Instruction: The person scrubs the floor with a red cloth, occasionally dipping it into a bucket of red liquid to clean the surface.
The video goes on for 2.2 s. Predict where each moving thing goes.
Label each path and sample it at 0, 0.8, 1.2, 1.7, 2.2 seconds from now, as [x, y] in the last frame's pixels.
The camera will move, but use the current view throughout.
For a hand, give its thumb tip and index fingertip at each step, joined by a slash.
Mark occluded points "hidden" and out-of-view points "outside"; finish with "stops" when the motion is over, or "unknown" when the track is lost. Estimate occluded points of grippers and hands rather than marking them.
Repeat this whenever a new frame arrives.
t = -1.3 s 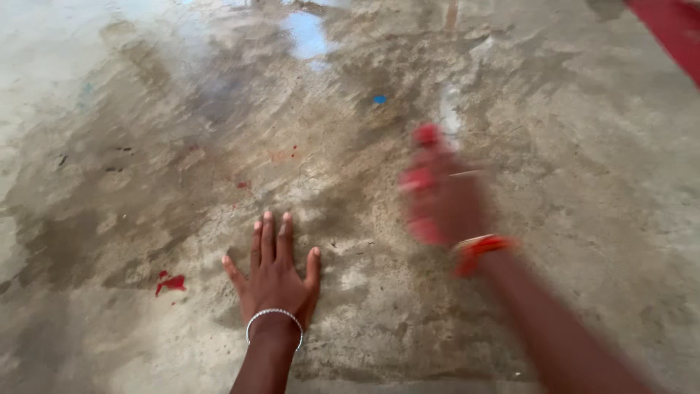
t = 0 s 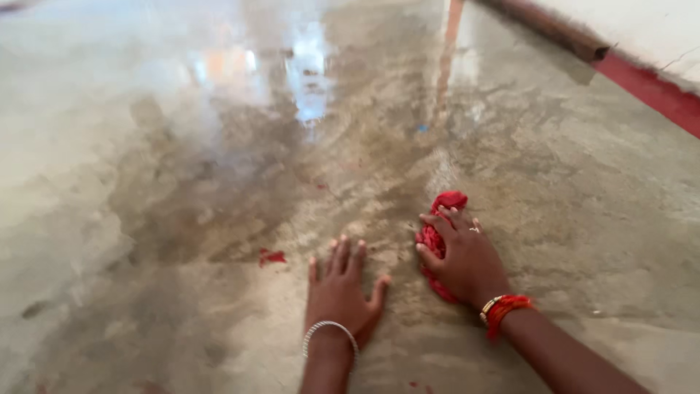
red cloth: [440, 241] [413, 311] [668, 271] outside outside
left hand: [386, 280]/[360, 239] [424, 308]/[415, 278] outside/[645, 257] outside/[657, 250] [682, 333]/[667, 302]
right hand: [421, 248]/[428, 216] [415, 348]/[405, 290] [672, 285]/[668, 256] outside outside

